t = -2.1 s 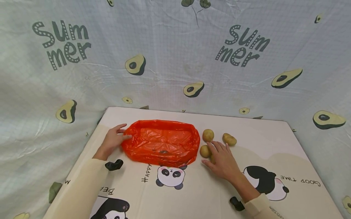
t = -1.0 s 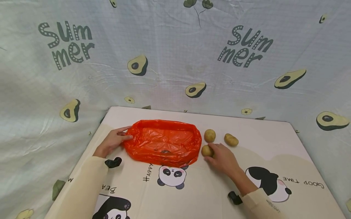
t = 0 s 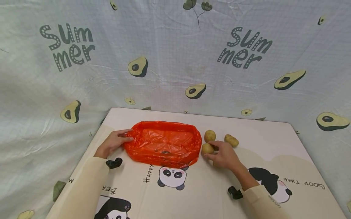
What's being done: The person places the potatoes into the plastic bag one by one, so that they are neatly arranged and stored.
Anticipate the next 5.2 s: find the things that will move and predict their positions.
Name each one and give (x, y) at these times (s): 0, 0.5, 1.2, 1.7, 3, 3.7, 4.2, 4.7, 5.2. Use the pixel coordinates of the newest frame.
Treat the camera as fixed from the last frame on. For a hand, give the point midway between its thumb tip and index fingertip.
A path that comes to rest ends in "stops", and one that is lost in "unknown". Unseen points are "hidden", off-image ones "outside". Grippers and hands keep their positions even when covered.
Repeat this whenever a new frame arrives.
small round yellow potato: (207, 150) (205, 147) (199, 144) (196, 142) (184, 138) (177, 134) (172, 133) (167, 131) (162, 130)
right hand: (205, 149) (202, 147) (195, 144) (191, 142) (180, 137) (172, 135) (168, 134) (163, 132) (158, 131)

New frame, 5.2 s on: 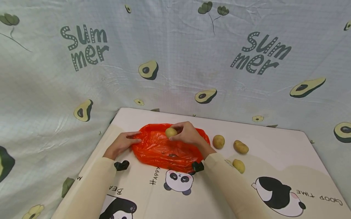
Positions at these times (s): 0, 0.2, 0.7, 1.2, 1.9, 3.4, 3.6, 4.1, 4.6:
small round yellow potato: (171, 133) (170, 132) (167, 132) (164, 131) (160, 131) (154, 134) stops
right hand: (167, 133) (166, 133) (163, 132) (160, 131) (157, 130) (151, 133) stops

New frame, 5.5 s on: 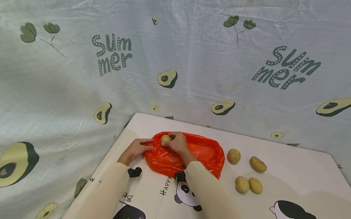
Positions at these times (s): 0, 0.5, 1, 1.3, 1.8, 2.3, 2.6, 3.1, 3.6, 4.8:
right hand: (163, 139) (163, 138) (163, 139) (162, 139) (164, 139) (166, 139) (166, 139) (168, 139) (171, 139) (179, 139)

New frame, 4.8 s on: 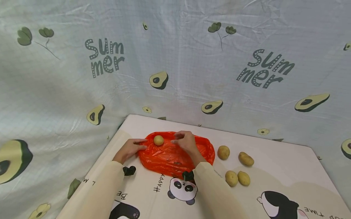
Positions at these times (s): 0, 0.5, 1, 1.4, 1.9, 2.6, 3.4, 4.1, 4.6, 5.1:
right hand: (171, 138) (173, 138) (177, 137) (179, 137) (183, 137) (188, 137) (192, 137) (197, 137) (199, 137) (202, 136)

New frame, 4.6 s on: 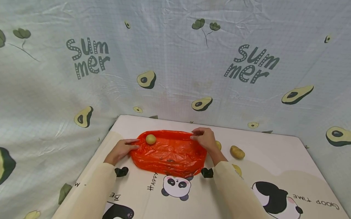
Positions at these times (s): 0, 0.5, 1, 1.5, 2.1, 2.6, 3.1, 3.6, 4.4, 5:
right hand: (190, 135) (193, 134) (196, 133) (201, 133) (206, 134) (211, 134) (214, 136) (214, 139) (211, 144) (212, 144)

